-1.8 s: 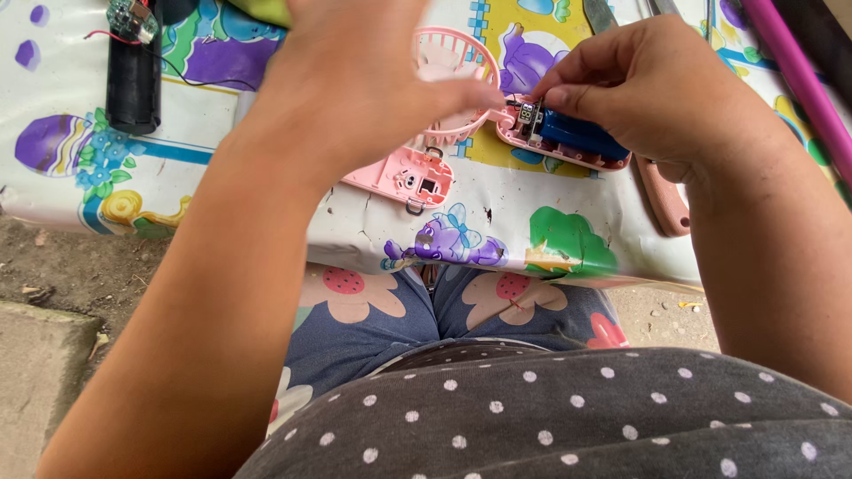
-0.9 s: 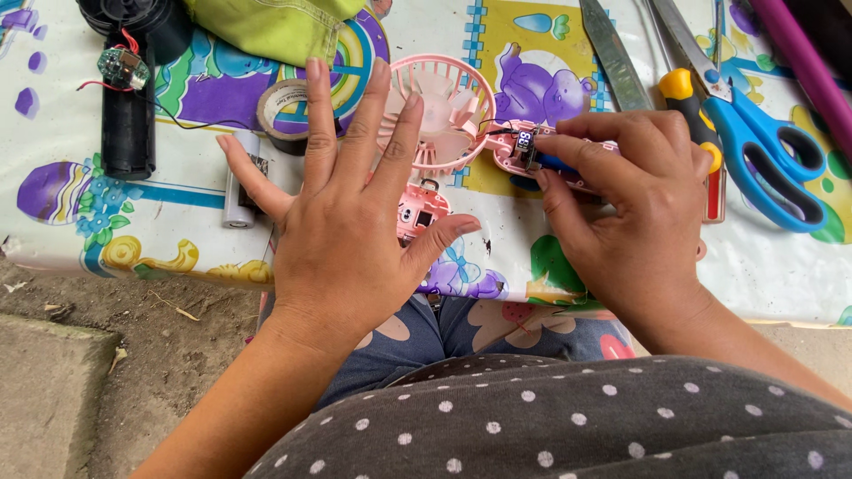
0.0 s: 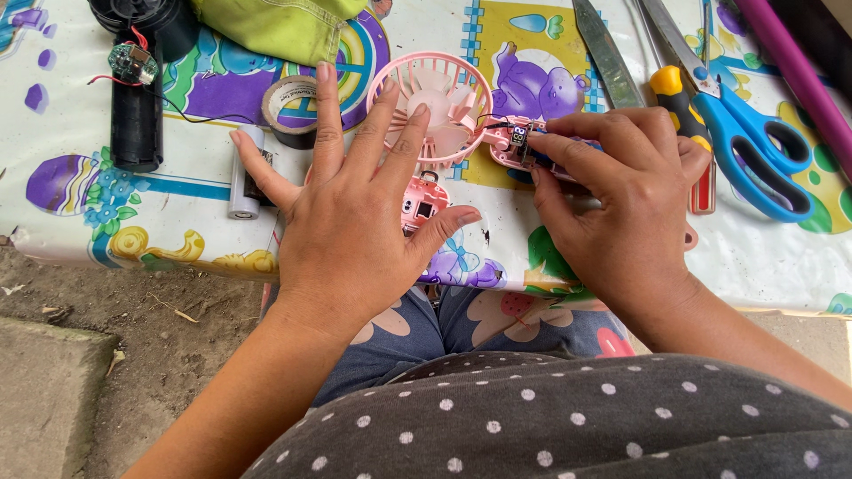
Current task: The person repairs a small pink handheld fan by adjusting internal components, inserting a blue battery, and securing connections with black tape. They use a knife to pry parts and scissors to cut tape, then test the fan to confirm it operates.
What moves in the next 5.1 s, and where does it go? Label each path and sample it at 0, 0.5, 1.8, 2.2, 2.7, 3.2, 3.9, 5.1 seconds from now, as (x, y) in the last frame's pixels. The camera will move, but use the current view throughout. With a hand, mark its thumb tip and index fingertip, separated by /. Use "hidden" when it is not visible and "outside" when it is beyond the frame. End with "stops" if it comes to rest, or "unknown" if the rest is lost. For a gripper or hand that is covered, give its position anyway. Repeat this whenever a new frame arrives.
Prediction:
left hand: (466, 217)/(418, 117) (467, 219)/(416, 118) (485, 223)/(427, 118) (486, 222)/(429, 119) (486, 221)/(426, 121) (484, 217)/(426, 121) (477, 214)/(410, 107) (477, 171)/(405, 10)
right hand: (538, 175)/(534, 150) (538, 178)/(531, 147) (538, 186)/(544, 151) (539, 186)/(545, 151) (539, 186)/(545, 151) (540, 185)/(553, 134) (538, 178)/(585, 112) (536, 191)/(579, 88)

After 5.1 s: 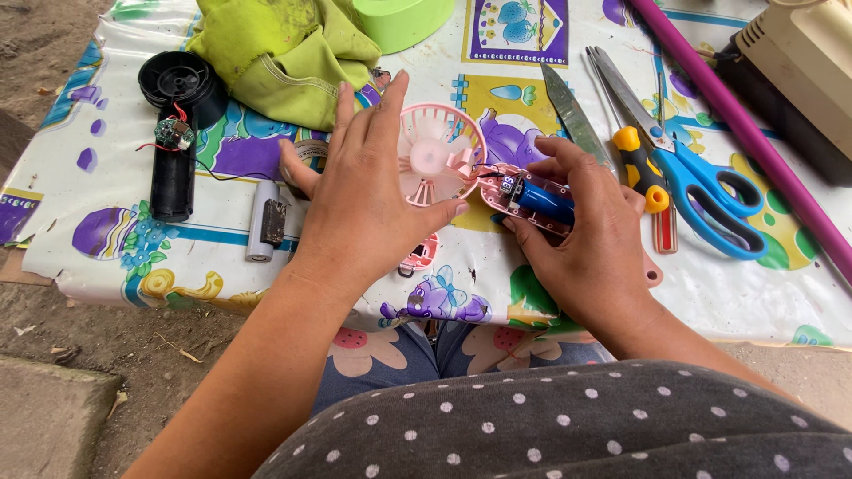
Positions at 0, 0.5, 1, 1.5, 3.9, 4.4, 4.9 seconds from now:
pink handheld fan with blue battery: (479, 177) (485, 172) (466, 88) (454, 43) (459, 78) (469, 91) (457, 77)
small pink plastic hinge cover: hidden (471, 158) (459, 59) (443, 6) hidden hidden hidden
left hand: (459, 214)/(393, 82) (453, 216)/(413, 36) (442, 86)/outside (448, 15)/outside unknown
right hand: (512, 231)/(541, 144) (505, 238)/(526, 141) (440, 172)/(473, 103) (426, 114)/(466, 52) (420, 124)/(451, 73) (420, 100)/(446, 95) (442, 111)/(436, 72)

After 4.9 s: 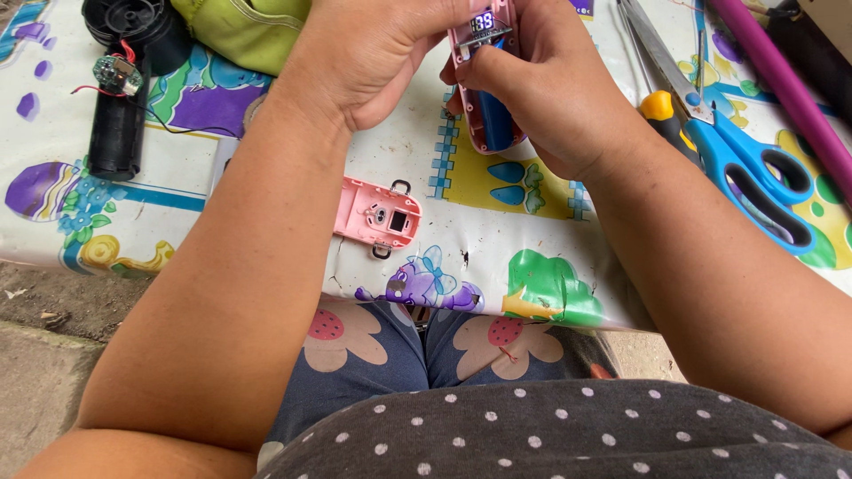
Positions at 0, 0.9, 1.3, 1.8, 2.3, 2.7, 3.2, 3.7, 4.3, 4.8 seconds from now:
pink handheld fan with blue battery: (482, 27) outside outside outside (495, 60) (493, 94) (491, 95) (485, 109) (490, 105) (493, 93)
small pink plastic hinge cover: hidden outside outside outside (498, 60) (492, 97) (490, 98) (484, 112) (490, 108) (492, 99)
left hand: (467, 6)/outside (485, 6)/outside (490, 8)/outside (497, 20)/outside (504, 96)/outside (498, 125)/(504, 51) (487, 116)/(500, 85) (483, 129)/(493, 97) (491, 122)/(503, 102) (491, 118)/(503, 83)
right hand: (463, 67)/(458, 20) (461, 71)/outside (463, 71)/outside (458, 79)/outside (452, 157)/(484, 3) (458, 202)/(487, 59) (458, 218)/(479, 99) (454, 228)/(475, 108) (462, 228)/(476, 109) (463, 218)/(474, 93)

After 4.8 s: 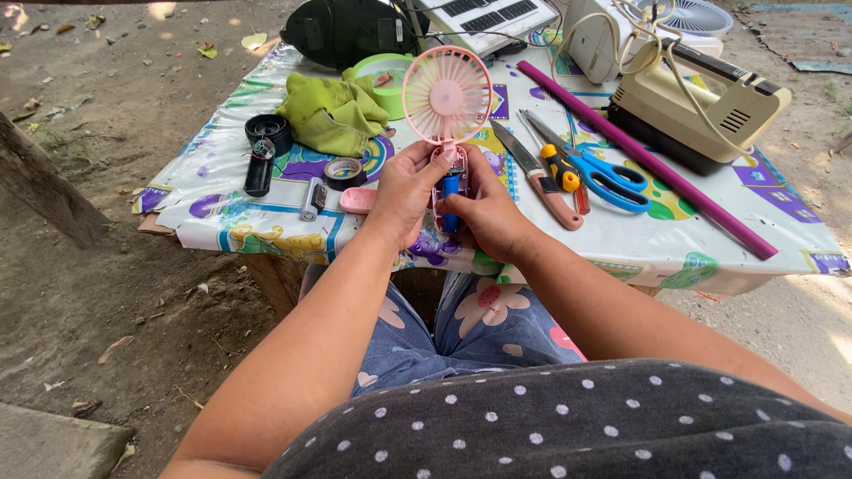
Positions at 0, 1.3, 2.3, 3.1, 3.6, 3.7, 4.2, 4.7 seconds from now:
small pink plastic hinge cover: (449, 146) (446, 141) (446, 143) (445, 143) (440, 147) (441, 148) (432, 148) (434, 144)
left hand: (449, 154)/(453, 143) (445, 146)/(456, 144) (444, 147)/(455, 144) (441, 146)/(451, 146) (435, 155)/(445, 146) (435, 156)/(447, 145) (431, 159)/(443, 145) (429, 152)/(389, 105)
right hand: (439, 204)/(441, 147) (441, 199)/(442, 147) (443, 174)/(437, 150) (441, 177)/(436, 154) (438, 182)/(436, 156) (436, 181)/(435, 150) (431, 183)/(432, 152) (437, 185)/(434, 169)

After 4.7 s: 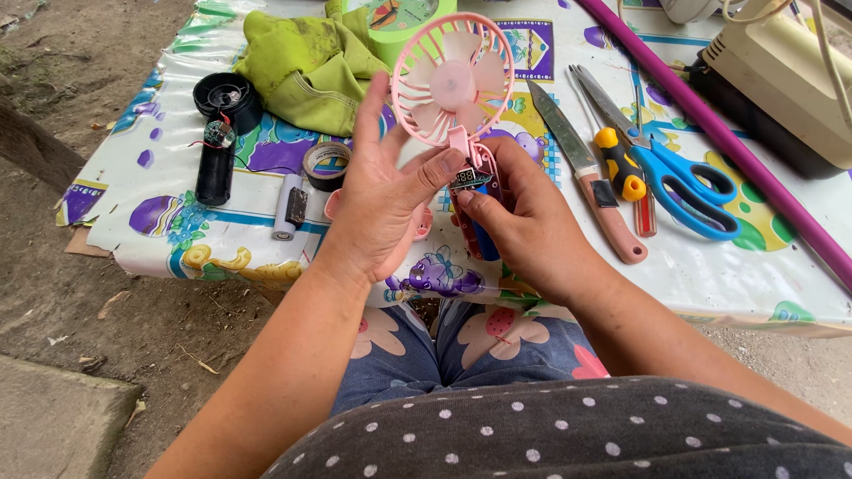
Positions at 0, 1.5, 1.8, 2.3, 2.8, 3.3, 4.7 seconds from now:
pink handheld fan with blue battery: (462, 146) (480, 151) (485, 152) (461, 162) (468, 163) (464, 168) (466, 171)
small pink plastic hinge cover: (458, 138) (478, 146) (479, 146) (456, 153) (461, 153) (460, 156) (451, 150)
left hand: (453, 163)/(392, 75) (474, 159)/(469, 127) (470, 157)/(467, 141) (456, 172)/(449, 119) (465, 168)/(453, 148) (462, 172)/(454, 149) (440, 142)/(433, 135)
right hand: (461, 196)/(457, 169) (551, 135)/(571, 137) (567, 129)/(577, 99) (506, 164)/(505, 155) (483, 165)/(491, 164) (479, 168)/(485, 168) (482, 173)/(488, 175)

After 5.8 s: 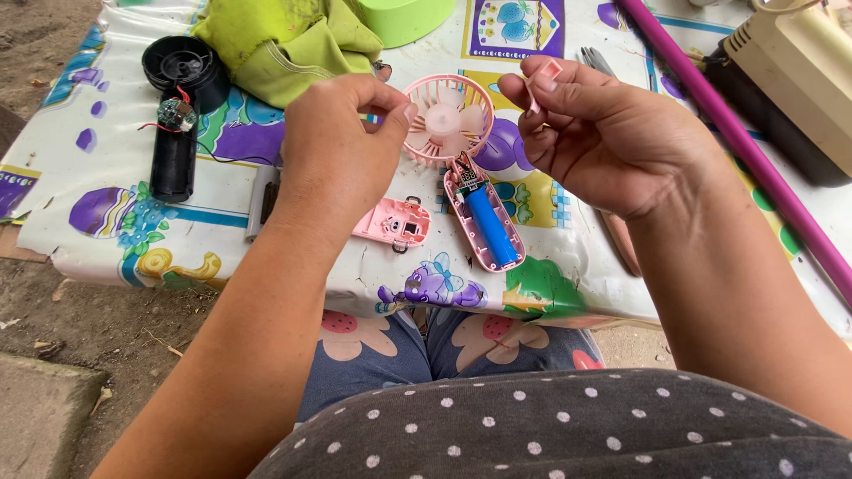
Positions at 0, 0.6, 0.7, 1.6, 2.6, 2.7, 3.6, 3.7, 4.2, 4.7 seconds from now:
pink handheld fan with blue battery: (459, 161) (459, 161) (459, 161) (486, 129) stops
small pink plastic hinge cover: (545, 77) (568, 131) hidden hidden hidden hidden hidden hidden hidden hidden
left hand: (411, 111)/(405, 107) (397, 130)/(381, 115) (398, 119)/(375, 99) (473, 129)/(438, 84) (487, 128)/(465, 93) (482, 131)/(476, 103) (482, 127)/(474, 103) (483, 127)/(474, 102) (479, 130)/(468, 104) (484, 141)/(468, 102)
right hand: (542, 71)/(533, 68) (578, 103)/(560, 103) (537, 100)/(530, 110) (526, 97)/(535, 87) (530, 97)/(547, 70) (530, 99)/(546, 72) (529, 100)/(548, 74) (529, 100)/(548, 74) (522, 108)/(543, 79) (528, 109)/(540, 78)

